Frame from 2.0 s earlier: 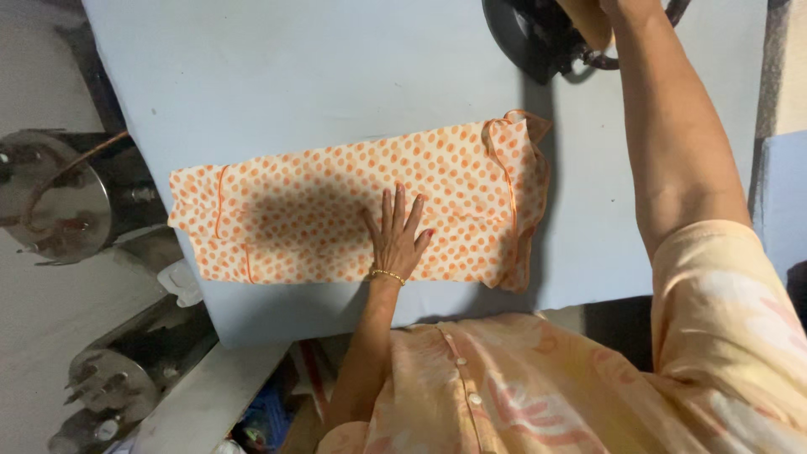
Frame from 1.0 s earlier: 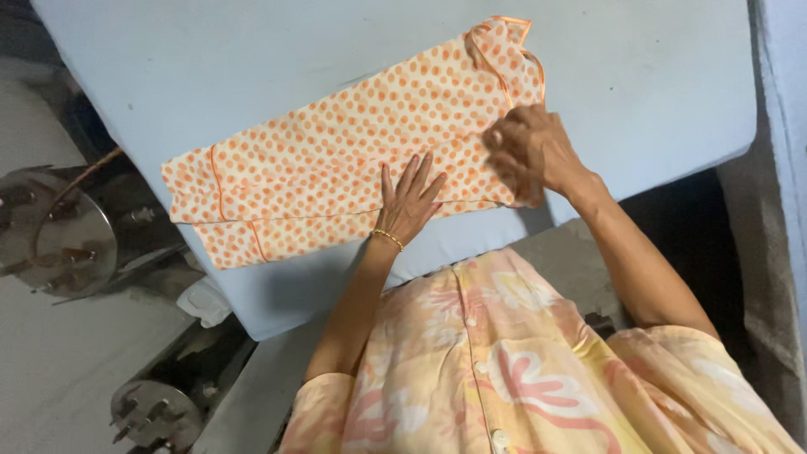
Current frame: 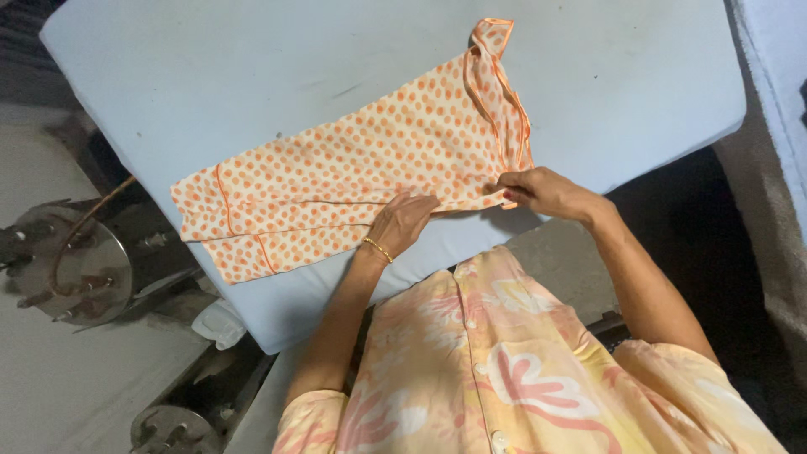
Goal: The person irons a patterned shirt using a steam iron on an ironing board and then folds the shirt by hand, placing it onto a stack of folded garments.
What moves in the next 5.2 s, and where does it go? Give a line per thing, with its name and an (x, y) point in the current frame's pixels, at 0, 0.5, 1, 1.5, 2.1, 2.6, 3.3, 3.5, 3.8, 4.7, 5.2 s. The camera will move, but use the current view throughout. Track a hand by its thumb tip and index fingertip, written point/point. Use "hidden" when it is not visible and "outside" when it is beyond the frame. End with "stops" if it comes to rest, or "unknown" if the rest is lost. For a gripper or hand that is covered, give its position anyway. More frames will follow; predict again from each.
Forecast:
white shirt with orange dots: (363, 161) (365, 168) (366, 168) (361, 167) (355, 172) (308, 200) (308, 202) (309, 199) (302, 200) (315, 218) (354, 200)
left hand: (428, 208)/(434, 195) (401, 168)/(396, 169) (390, 166)/(386, 171) (399, 169)/(386, 157) (459, 168)/(452, 130) (381, 155)/(363, 147) (387, 176)/(366, 154) (380, 177)/(362, 152) (440, 231)/(429, 210) (322, 218)/(304, 202) (272, 227)/(230, 249)
right hand: (508, 190)/(500, 184) (506, 122)/(502, 106) (525, 120)/(525, 113) (507, 126)/(507, 95) (493, 134)/(513, 115) (413, 187)/(399, 151) (394, 132)/(369, 122) (390, 144)/(360, 134) (382, 136)/(368, 130) (417, 236)/(405, 188) (384, 228)/(363, 199)

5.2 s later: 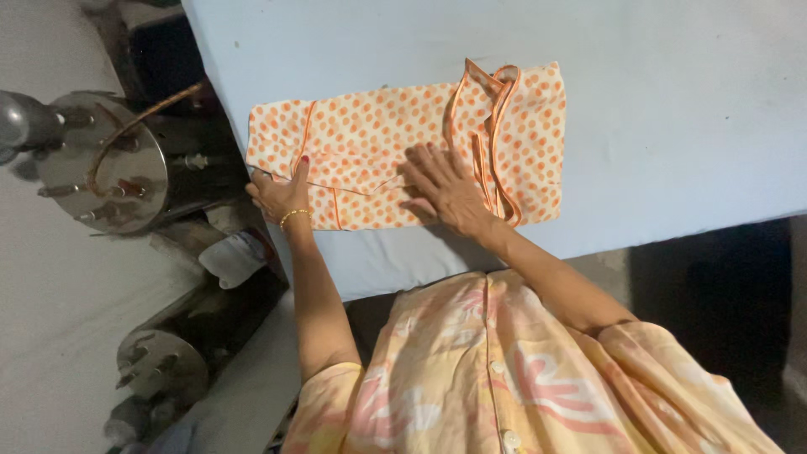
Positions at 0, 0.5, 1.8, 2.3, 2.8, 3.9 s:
white shirt with orange dots: (406, 151) (399, 148) (438, 137) (490, 132) (570, 114) (550, 129)
left hand: (307, 161)/(258, 171) (293, 171)/(275, 181) (275, 169)/(267, 168) (408, 145)/(385, 113) (516, 146)/(512, 101) (471, 128)/(448, 119)
right hand: (422, 191)/(412, 155) (493, 140)/(483, 119) (501, 179)/(494, 156) (570, 143)/(549, 128) (593, 143)/(643, 95) (576, 147)/(625, 121)

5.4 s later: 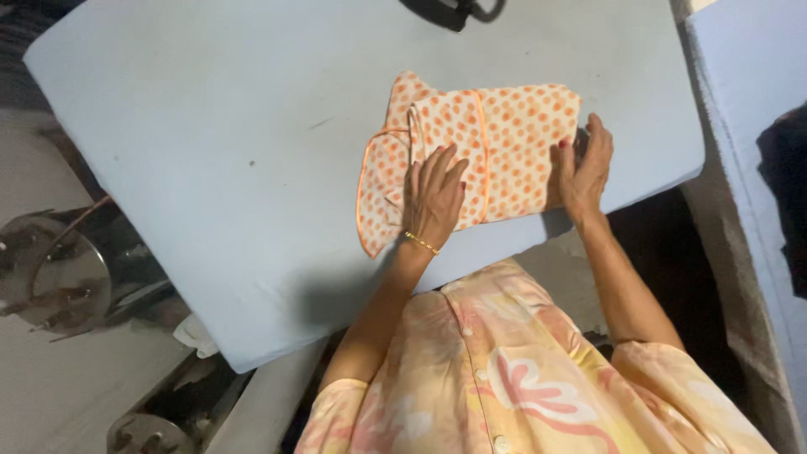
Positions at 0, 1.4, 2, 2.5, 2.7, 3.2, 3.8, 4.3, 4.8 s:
white shirt with orange dots: (473, 158) (467, 153) (420, 184) (420, 184) (420, 184) (420, 184) (420, 184) (420, 184) (469, 143)
black steam iron with wooden handle: (439, 10) (439, 10) (439, 10) (415, 0) (454, 6) (515, 173) (493, 149) outside outside
left hand: (460, 185)/(459, 160) (466, 147)/(448, 107) (465, 161)/(446, 126) (446, 174)/(415, 146) (430, 190)/(391, 179) (416, 198)/(412, 201) (448, 206)/(429, 191) (486, 176)/(455, 172) (477, 187)/(462, 197)
right hand: (568, 140)/(595, 118) (498, 150)/(512, 105) (425, 26)/outside outside (478, 9)/outside (539, 175)/(521, 144) (525, 140)/(505, 120) outside (467, 97)/(439, 92)

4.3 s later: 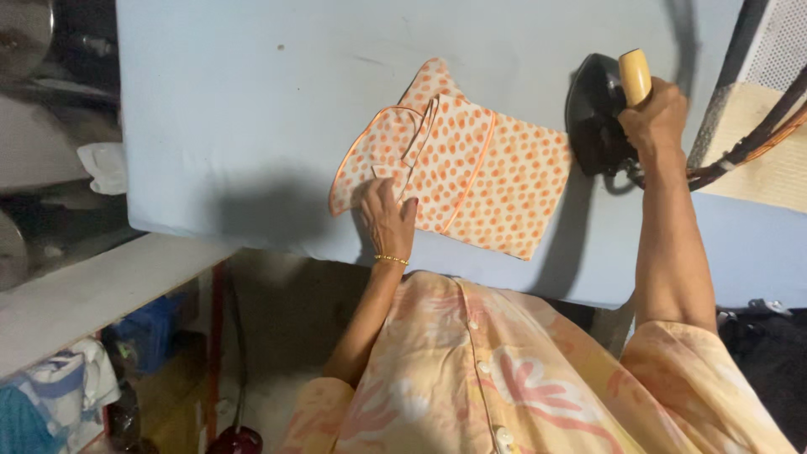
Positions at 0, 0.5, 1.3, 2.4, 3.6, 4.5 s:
white shirt with orange dots: (456, 166) (427, 166) (454, 169) (472, 190) (472, 190) (472, 167)
black steam iron with wooden handle: (608, 111) (584, 105) (584, 105) (606, 107) (464, 174) (604, 138)
left hand: (414, 204)/(392, 183) (403, 207)/(385, 208) (423, 186)/(405, 156) (526, 250)/(544, 212) (373, 149)/(371, 126) (406, 158)/(354, 125)
right hand: (625, 111)/(635, 97) (439, 129)/(420, 109) (500, 169)/(517, 140) (607, 106)/(633, 94) (485, 171)/(484, 153) (612, 129)/(633, 114)

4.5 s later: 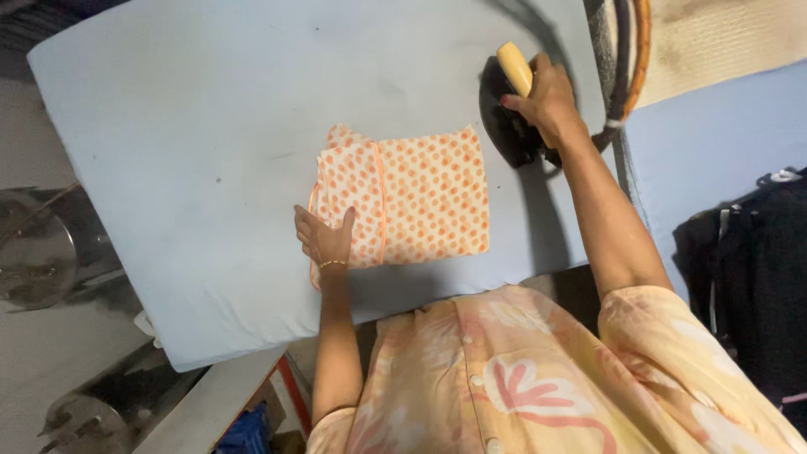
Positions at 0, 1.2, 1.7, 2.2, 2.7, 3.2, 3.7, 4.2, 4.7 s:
white shirt with orange dots: (401, 199) (432, 165) (449, 182) (593, 357) outside outside outside outside outside
black steam iron with wooden handle: (514, 107) (524, 46) (524, 46) (524, 46) (524, 46) hidden hidden hidden hidden
left hand: (355, 211)/(297, 206) (342, 172)/(331, 153) (365, 164)/(357, 126) (518, 300)/(526, 238) (737, 436)/(799, 409) outside outside outside outside
right hand: (517, 96)/(532, 70) (501, 117)/(527, 107) (491, 191)/(504, 152) (586, 376)/(611, 336) outside outside outside outside outside

